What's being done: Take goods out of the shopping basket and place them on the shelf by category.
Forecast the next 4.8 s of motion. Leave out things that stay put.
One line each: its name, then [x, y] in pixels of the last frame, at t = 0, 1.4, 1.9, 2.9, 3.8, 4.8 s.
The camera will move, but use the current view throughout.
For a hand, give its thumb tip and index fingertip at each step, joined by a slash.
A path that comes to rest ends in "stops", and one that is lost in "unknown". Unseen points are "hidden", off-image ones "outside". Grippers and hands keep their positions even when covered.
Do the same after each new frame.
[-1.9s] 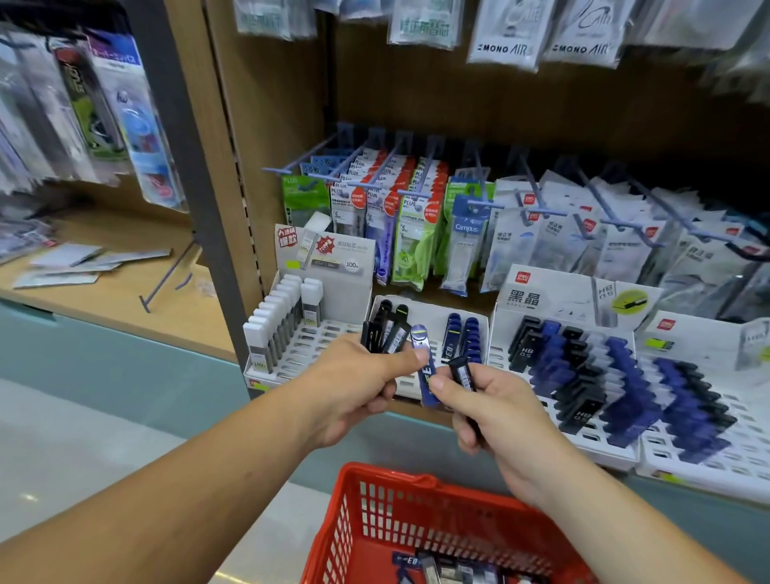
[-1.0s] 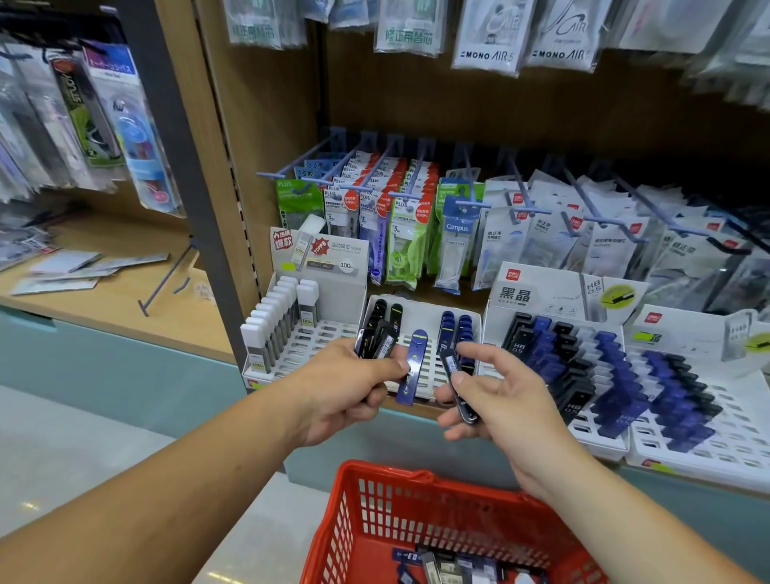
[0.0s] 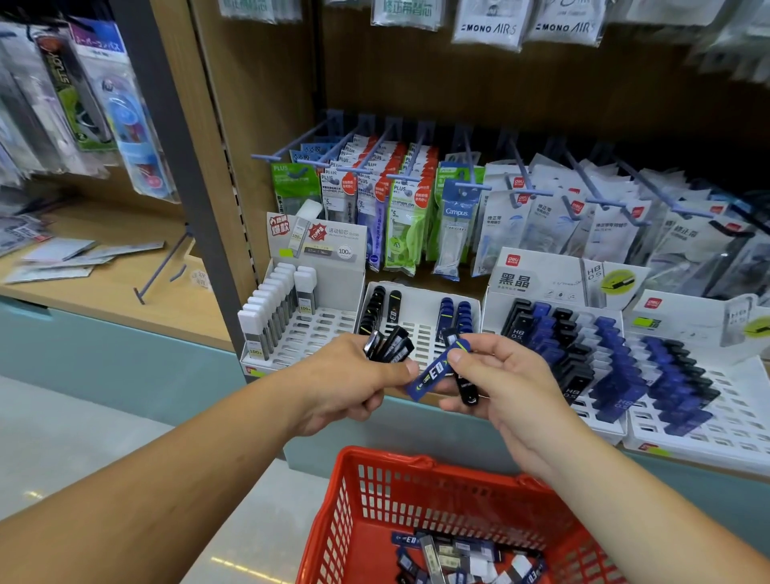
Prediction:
black pencil lead case: [464, 379] [418, 326] [402, 303] [397, 308] [400, 307] hidden
blue pencil lead case: [437, 368] [336, 344] [326, 323] [350, 316] [354, 323] [372, 321]
black pencil lead case: [401, 353] [320, 354] [313, 336] [333, 331] [337, 337] [351, 332]
black pencil lead case: [391, 344] [312, 346] [306, 330] [324, 324] [329, 331] [342, 326]
black pencil lead case: [373, 346] [303, 349] [295, 336] [312, 329] [317, 335] [328, 329]
left hand: [419, 368]/[409, 369] [328, 370]/[327, 369] [322, 344]/[326, 342] [345, 337]/[345, 339] [348, 345]/[346, 345] [360, 340]/[361, 341]
right hand: [450, 357]/[452, 345] [436, 349]/[441, 332] [399, 299]/[405, 296] [402, 293]/[396, 284] [403, 295]/[410, 286] [407, 285]/[395, 279]

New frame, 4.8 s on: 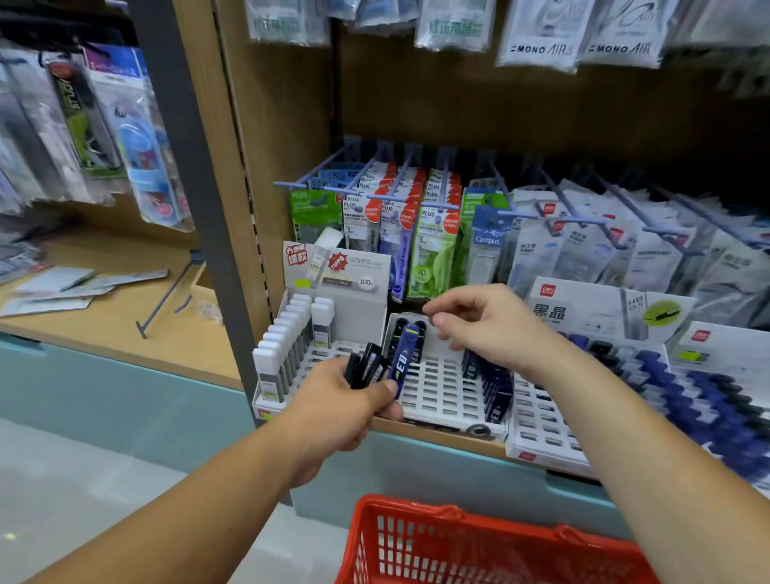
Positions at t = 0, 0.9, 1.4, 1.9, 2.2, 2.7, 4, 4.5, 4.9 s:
blue pencil lead case: [402, 359] [484, 356] [477, 363] [474, 365] stops
black pencil lead case: [378, 371] [429, 380] [428, 393] [430, 385] [437, 375] [419, 341] [417, 348] stops
black pencil lead case: [367, 365] [419, 376] [414, 383] [414, 379] [414, 368] [371, 334] [366, 352] [371, 363] [371, 368]
black pencil lead case: [353, 368] [379, 378] [393, 383] [391, 384] [388, 373] [352, 344] [335, 360] [338, 346] [334, 348]
left hand: [388, 380]/[389, 381] [432, 404]/[431, 400] [441, 389]/[429, 396] [428, 400]/[425, 400] [434, 375]/[423, 395] [392, 332]/[402, 364] [363, 361]/[367, 364] [371, 356]/[374, 356] [373, 347]/[369, 366]
right hand: [437, 319]/[424, 312] [486, 335]/[480, 329] [487, 339]/[480, 334] [478, 351]/[473, 347] [460, 348]/[450, 327] [427, 346]/[426, 339] [428, 336]/[428, 335] [418, 345]/[406, 324] [418, 340]/[418, 337]

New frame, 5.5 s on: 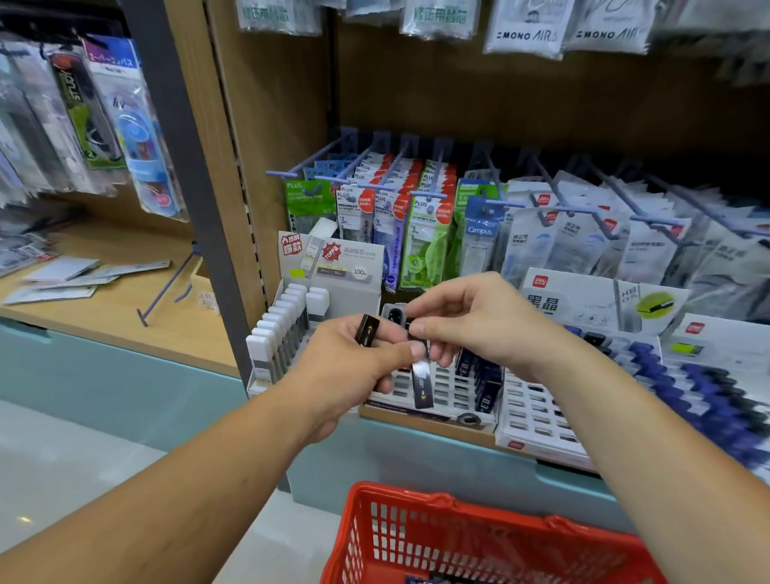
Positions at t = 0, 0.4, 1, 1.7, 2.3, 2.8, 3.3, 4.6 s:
black pencil lead case: [420, 367] [415, 340] [407, 343] hidden hidden hidden hidden hidden
black pencil lead case: [366, 331] [371, 345] [379, 366] [404, 347] [409, 349] [407, 351] [411, 372] [411, 372]
left hand: [420, 351]/[405, 348] [353, 327]/[371, 362] [373, 398]/[367, 373] [371, 348]/[363, 340] [375, 390]/[367, 385] [377, 411]/[364, 402] outside outside
right hand: [416, 331]/[410, 317] [422, 321]/[422, 317] [408, 333]/[406, 326] [403, 341]/[389, 324] [408, 346]/[413, 340] [403, 364]/[402, 331] outside outside/[496, 577]

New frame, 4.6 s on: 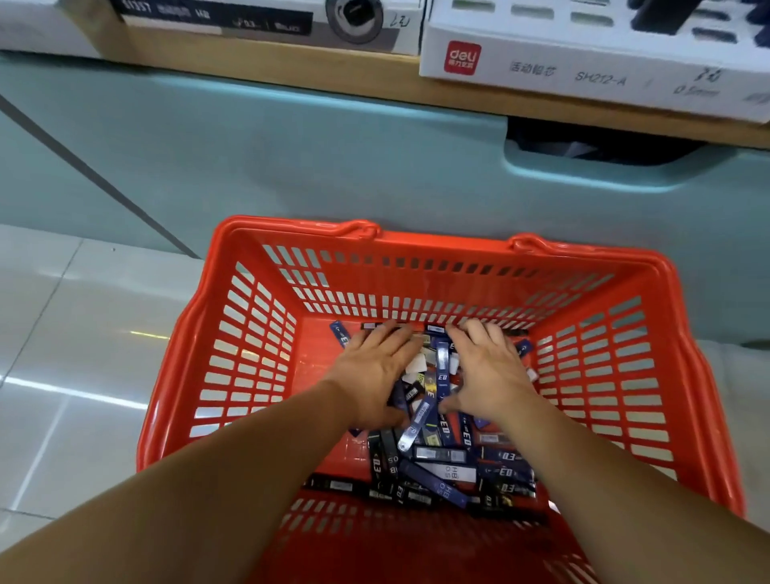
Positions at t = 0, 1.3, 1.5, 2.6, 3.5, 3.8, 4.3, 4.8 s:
clear lead case with white cap and yellow label: hidden hidden [392, 364] [413, 375] [318, 254] hidden hidden hidden
black pencil lead case: hidden hidden hidden [399, 414] [217, 457] hidden hidden hidden
bunch of blue pencil lead cases: hidden [445, 366] [436, 369] [476, 358] [589, 343] hidden hidden hidden
left hand: [410, 417]/[420, 327] [371, 395]/[376, 368] [377, 397]/[375, 365] [390, 408]/[387, 382] [359, 402]/[357, 408] unknown
right hand: [429, 405]/[446, 317] [442, 396]/[446, 375] [449, 392]/[438, 376] [472, 390]/[454, 374] [489, 206]/[477, 294] unknown

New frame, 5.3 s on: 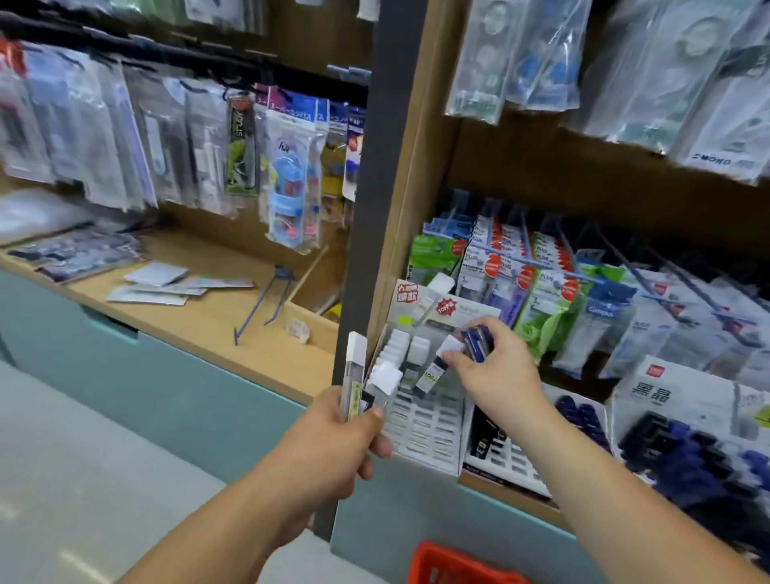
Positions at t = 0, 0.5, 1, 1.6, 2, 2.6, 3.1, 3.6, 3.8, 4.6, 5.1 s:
clear lead case with white cap: [437, 366] [422, 364] [413, 369] hidden hidden hidden hidden hidden hidden hidden hidden
clear lead case with white cap: [380, 391] [386, 395] [383, 383] [398, 378] [425, 364] [412, 377] hidden hidden hidden hidden hidden
clear lead case with white cap and yellow label: [353, 377] [358, 385] [351, 373] [347, 363] [350, 374] [356, 380] [390, 384] [433, 388] [428, 376] [414, 381] [410, 386]
black pencil lead case: [367, 401] [365, 404] [362, 408] [359, 414] [362, 400] [367, 415] [399, 416] [383, 415] [390, 414] [378, 418] [376, 416]
bunch of blue pencil lead cases: [478, 344] [454, 339] [437, 350] [470, 343] [461, 329] [438, 352] [437, 344] [478, 336] [476, 343] [442, 354] [432, 364]
left hand: [375, 401]/[376, 405] [376, 406]/[384, 402] [372, 395]/[382, 388] [386, 382]/[389, 390] [377, 392]/[380, 410] [373, 405]/[382, 402] [402, 404]/[413, 413] [421, 425]/[406, 427] [417, 421]/[396, 441] [372, 427]/[375, 429] [376, 423]/[373, 422]
right hand: [440, 348]/[459, 338] [423, 353]/[443, 346] [413, 360]/[426, 361] [425, 355]/[403, 340] [425, 334]/[435, 335] [405, 364]/[422, 360] [399, 361]/[398, 356] [444, 346]/[457, 359] [425, 342]/[439, 356] [413, 364]/[425, 352] [409, 367]/[418, 359]

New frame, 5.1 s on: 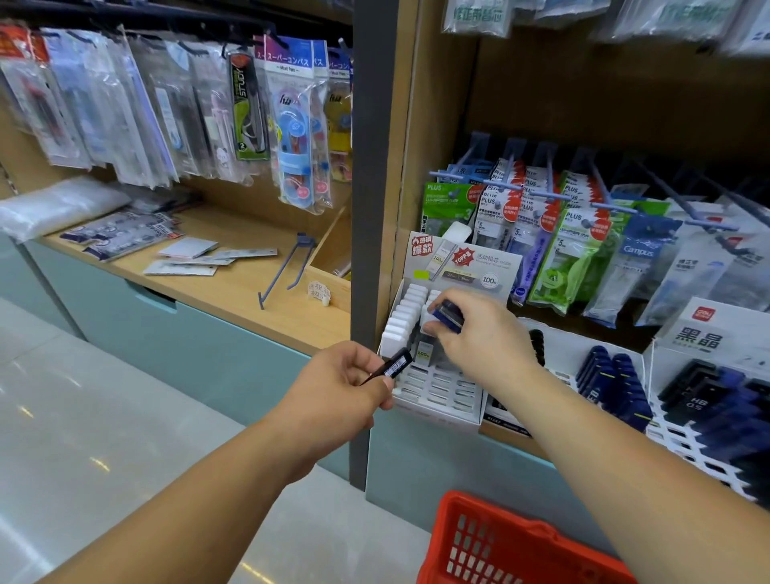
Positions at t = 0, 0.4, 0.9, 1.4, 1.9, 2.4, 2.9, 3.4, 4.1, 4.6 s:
black pencil lead case: [390, 367] [437, 360] [553, 375] [552, 366] [536, 376] [541, 371] [544, 379] [538, 377] [535, 377] hidden
bunch of blue pencil lead cases: [449, 317] [495, 335] [608, 331] [589, 330] [568, 339] [602, 334] [570, 350] [567, 341] [559, 350] [634, 376]
left hand: [389, 374]/[387, 373] [442, 365]/[441, 368] [550, 383]/[551, 384] [488, 398]/[494, 389] [489, 401]/[494, 392] [530, 389]/[528, 403] [508, 406]/[497, 393] [507, 409]/[498, 395] [507, 410]/[497, 393] [592, 410]/[572, 406]
right hand: [425, 321]/[435, 312] [456, 360]/[459, 361] [563, 350]/[565, 339] [547, 345]/[565, 336] [533, 358]/[553, 352] [562, 355]/[561, 344] [541, 363]/[568, 368] [537, 353]/[555, 355] [532, 365]/[541, 352] [597, 302]/[594, 356]

